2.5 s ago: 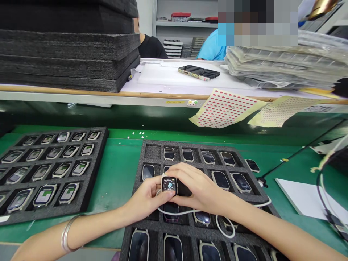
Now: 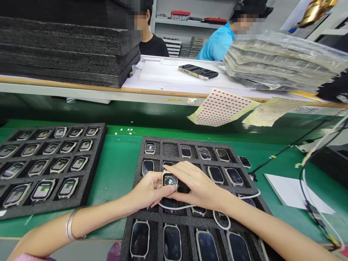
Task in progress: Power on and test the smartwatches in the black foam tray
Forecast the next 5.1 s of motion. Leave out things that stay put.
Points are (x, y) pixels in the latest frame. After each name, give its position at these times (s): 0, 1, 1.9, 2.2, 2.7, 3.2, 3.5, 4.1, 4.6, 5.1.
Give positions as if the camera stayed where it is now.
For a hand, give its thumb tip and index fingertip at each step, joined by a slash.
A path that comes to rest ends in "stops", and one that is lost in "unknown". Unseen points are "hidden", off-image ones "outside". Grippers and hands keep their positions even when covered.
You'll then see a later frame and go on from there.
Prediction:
silver smartwatch: (170, 181) (173, 150) stops
silver smartwatch: (186, 152) hidden (188, 185) (185, 185) (188, 191) (190, 193) (191, 193) (192, 193) (194, 153) (194, 155)
black watch charger with white cable: hidden (171, 179) (182, 192) hidden hidden hidden hidden hidden (188, 187) (194, 192)
left hand: (179, 185)/(170, 191) (183, 194)/(177, 188) (201, 204)/(193, 192) (197, 194)/(189, 194) (199, 200)/(187, 201) (200, 201)/(185, 201) (200, 201)/(185, 201) (203, 202)/(188, 201) (203, 207)/(196, 197) (208, 211)/(203, 202)
right hand: (170, 193)/(163, 168) (173, 155)/(171, 143) (190, 192)/(180, 176) (186, 193)/(179, 175) (187, 198)/(181, 180) (188, 201)/(182, 180) (188, 202)/(184, 181) (190, 204)/(184, 181) (194, 158)/(191, 146) (208, 160)/(202, 150)

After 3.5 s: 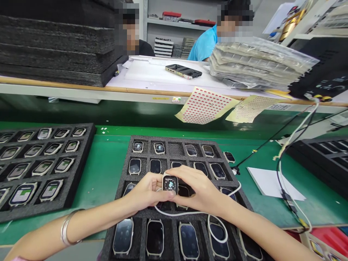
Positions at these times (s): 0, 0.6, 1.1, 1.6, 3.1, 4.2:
silver smartwatch: (170, 185) (171, 185) (179, 148) stops
silver smartwatch: (191, 149) (191, 149) (193, 149) (195, 149) (172, 187) (194, 151)
black watch charger with white cable: hidden hidden (171, 181) (176, 185) hidden (183, 189)
left hand: (180, 192)/(168, 194) (182, 193)/(170, 194) (183, 198)/(178, 189) (188, 201)/(184, 194) (183, 194)/(177, 196) (193, 205)/(194, 201)
right hand: (170, 194)/(166, 174) (171, 196)/(166, 175) (180, 153)/(177, 142) (193, 155)/(188, 145) (171, 197)/(169, 177) unknown

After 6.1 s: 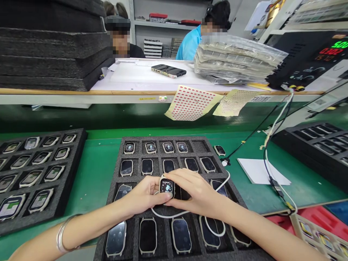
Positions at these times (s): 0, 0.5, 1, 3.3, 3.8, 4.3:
silver smartwatch: (167, 187) (168, 188) (168, 189) hidden hidden (201, 146)
silver smartwatch: (208, 164) (208, 164) (208, 164) hidden hidden (164, 173)
right hand: (167, 202)/(163, 177) (167, 201)/(164, 180) (168, 200)/(165, 181) outside unknown

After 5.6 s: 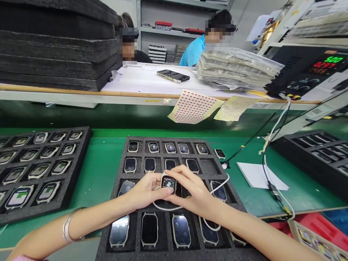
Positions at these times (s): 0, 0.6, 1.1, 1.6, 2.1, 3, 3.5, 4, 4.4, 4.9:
silver smartwatch: (169, 184) (167, 184) (168, 182) (212, 164) stops
silver smartwatch: (192, 166) (192, 166) (192, 166) (192, 166) (194, 168) (167, 180) (168, 185) (169, 187) stops
left hand: (177, 188)/(172, 194) (177, 189)/(173, 191) (176, 189)/(173, 190) (180, 195)/(179, 191) (181, 197)/(181, 196) (176, 186)/(168, 188) (180, 192)/(175, 192) (179, 194)/(176, 192) stops
right hand: (166, 194)/(164, 172) (167, 195)/(163, 172) (169, 193)/(164, 173) (212, 170)/(207, 157) (196, 174)/(189, 164) (167, 189)/(162, 173) (170, 193)/(165, 179) (170, 195)/(166, 181) (169, 195)/(166, 181) (169, 198)/(167, 183)

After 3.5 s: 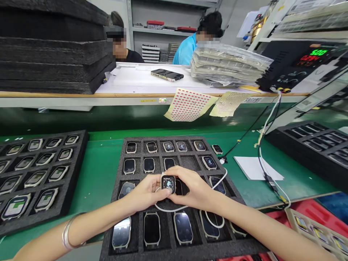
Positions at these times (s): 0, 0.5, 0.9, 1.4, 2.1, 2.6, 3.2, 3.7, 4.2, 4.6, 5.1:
silver smartwatch: (168, 183) (168, 185) (169, 184) (169, 185) (176, 177) hidden hidden (189, 162) stops
silver smartwatch: (169, 164) (169, 164) (169, 164) (169, 164) (169, 164) (170, 165) (172, 170) (165, 178) (166, 182) stops
left hand: (179, 189)/(175, 190) (179, 191)/(175, 190) (178, 191)/(175, 190) (178, 192)/(175, 192) (181, 202)/(179, 191) (183, 201)/(182, 194) (180, 194)/(177, 184) (176, 184)/(168, 186) (176, 187)/(173, 186) stops
right hand: (170, 191)/(164, 178) (170, 193)/(166, 179) (170, 194)/(166, 179) (169, 196)/(167, 181) (176, 186)/(174, 169) (179, 171)/(172, 160) (175, 180)/(172, 165) (167, 188)/(160, 173) (169, 188)/(161, 173) (166, 192)/(161, 173) (166, 191)/(161, 173)

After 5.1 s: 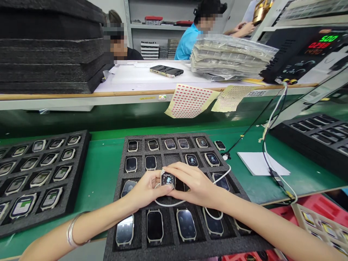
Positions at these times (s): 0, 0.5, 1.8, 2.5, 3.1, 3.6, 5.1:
silver smartwatch: (167, 180) (169, 177) hidden (165, 158) stops
silver smartwatch: (151, 162) (151, 162) (153, 175) (151, 183) stops
left hand: (178, 185)/(175, 184) (179, 188)/(175, 183) (159, 186)/(158, 175) (155, 185)/(155, 189) stops
right hand: (168, 189)/(162, 171) (170, 184)/(163, 168) (153, 185)/(145, 171) (150, 189)/(142, 172) (150, 192)/(143, 171) stops

